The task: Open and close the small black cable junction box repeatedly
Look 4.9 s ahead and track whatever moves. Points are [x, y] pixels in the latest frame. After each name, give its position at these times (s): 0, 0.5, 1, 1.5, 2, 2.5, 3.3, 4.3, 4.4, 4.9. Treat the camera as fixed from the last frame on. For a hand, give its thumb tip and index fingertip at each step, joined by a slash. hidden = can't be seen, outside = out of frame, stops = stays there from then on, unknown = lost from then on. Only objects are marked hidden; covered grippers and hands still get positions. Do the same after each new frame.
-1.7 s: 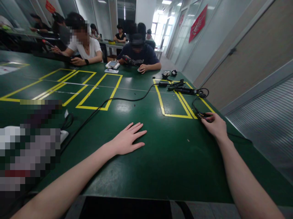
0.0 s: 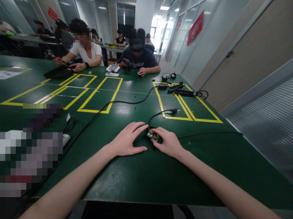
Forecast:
small black junction box with cable: [153, 136] [145, 148] [145, 146] [146, 144] [145, 142] stops
left hand: [147, 149]/[149, 128] [148, 161]/[150, 139] [147, 153]/[150, 136] [145, 145]/[145, 141] [136, 139]/[136, 141] [134, 139]/[132, 142] [135, 141]/[135, 141] [137, 138]/[137, 140] [137, 138]/[136, 139] [138, 138]/[136, 142]
right hand: [154, 139]/[150, 131] [145, 151]/[143, 144] [145, 146]/[143, 139] [149, 146]/[145, 142] [154, 141]/[156, 142] [153, 141]/[153, 143] [152, 142]/[155, 143] [152, 140]/[152, 141] [152, 141]/[152, 142] [150, 148]/[153, 144]

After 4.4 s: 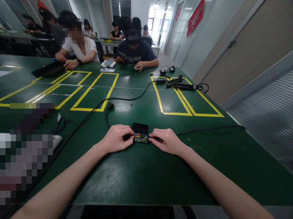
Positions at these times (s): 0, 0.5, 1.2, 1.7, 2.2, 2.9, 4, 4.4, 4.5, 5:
black junction box lid: [141, 128] [141, 128] [141, 128] [142, 128] [142, 129] [139, 134] [142, 138] [142, 138] [142, 139] [144, 141]
left hand: [133, 137]/[133, 138] [135, 137]/[133, 141] [136, 131]/[134, 133] [134, 130]/[137, 131] [132, 129]/[133, 125] [128, 124]/[135, 128] [142, 143]/[141, 137] [142, 142]/[144, 135] [142, 142]/[144, 136] [138, 142]/[143, 139]
right hand: [149, 139]/[149, 140] [147, 146]/[151, 142] [146, 139]/[151, 140] [149, 132]/[147, 125] [149, 132]/[147, 125] [147, 139]/[145, 135] [144, 144]/[142, 138] [146, 142]/[143, 137] [146, 142]/[143, 137] [146, 143]/[144, 140]

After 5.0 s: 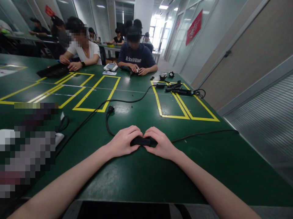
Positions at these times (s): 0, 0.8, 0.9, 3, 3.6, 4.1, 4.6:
small black junction box with cable: [143, 142] [146, 141] [145, 140] hidden [205, 119] [178, 121] [142, 144]
left hand: [138, 142]/[142, 139] [138, 141]/[144, 134] [139, 140]/[145, 132] [141, 144]/[143, 143] [141, 144]/[142, 144] [141, 144]/[144, 142] [143, 151]/[144, 138]

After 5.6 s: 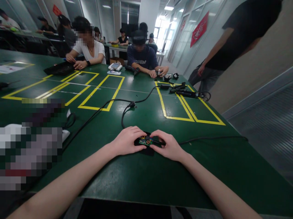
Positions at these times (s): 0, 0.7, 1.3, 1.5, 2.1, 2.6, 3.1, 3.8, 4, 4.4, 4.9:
left hand: [145, 146]/[147, 138] [145, 145]/[147, 133] [135, 136]/[136, 135] [135, 137]/[136, 136] [138, 139]/[141, 132] [132, 132]/[129, 137] [133, 135]/[129, 141] [134, 136]/[133, 140] [135, 135]/[133, 140] [135, 134]/[133, 139] [141, 134]/[137, 137]
right hand: [152, 145]/[149, 139] [150, 147]/[146, 136] [150, 140]/[145, 132] [154, 138]/[151, 135] [155, 136]/[154, 138] [155, 137]/[155, 140] [153, 139]/[153, 142] [154, 137]/[148, 136] [155, 138]/[147, 136] [156, 137]/[147, 129] [153, 136]/[150, 136]

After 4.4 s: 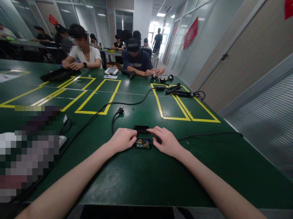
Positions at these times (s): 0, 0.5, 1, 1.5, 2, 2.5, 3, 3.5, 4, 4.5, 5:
small black junction box with cable: [144, 144] [143, 144] [142, 144] [142, 144] [142, 145] [141, 144] [142, 143] [144, 138] [144, 139] stops
black junction box lid: [142, 130] [143, 134] [141, 135] [144, 136] [143, 136] [141, 142] [142, 141] [144, 137] [144, 138] stops
left hand: [134, 136]/[132, 141] [139, 136]/[136, 139] [139, 136]/[135, 129] [138, 137]/[136, 136] [138, 137]/[137, 136] [130, 135]/[136, 139] [139, 149]/[143, 138] [141, 141]/[142, 136] [143, 142]/[145, 134] [142, 144]/[145, 137] [142, 144]/[146, 136]
right hand: [154, 138]/[145, 131] [151, 137]/[148, 138] [149, 136]/[147, 138] [150, 138]/[148, 133] [149, 139]/[147, 136] [148, 149]/[148, 144] [148, 149]/[146, 141] [147, 142]/[143, 135] [147, 142]/[142, 137] stops

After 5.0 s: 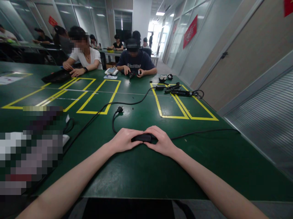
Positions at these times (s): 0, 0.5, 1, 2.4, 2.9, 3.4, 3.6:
small black junction box with cable: [144, 139] [145, 138] [152, 133] hidden [201, 118] stops
black junction box lid: [144, 137] [145, 136] [152, 131] hidden hidden hidden hidden
left hand: [142, 142]/[145, 134] [142, 139]/[145, 133] [142, 136]/[149, 130] [141, 138]/[144, 138] stops
right hand: [146, 140]/[144, 136] [146, 142]/[144, 134] [151, 137]/[155, 133] unknown

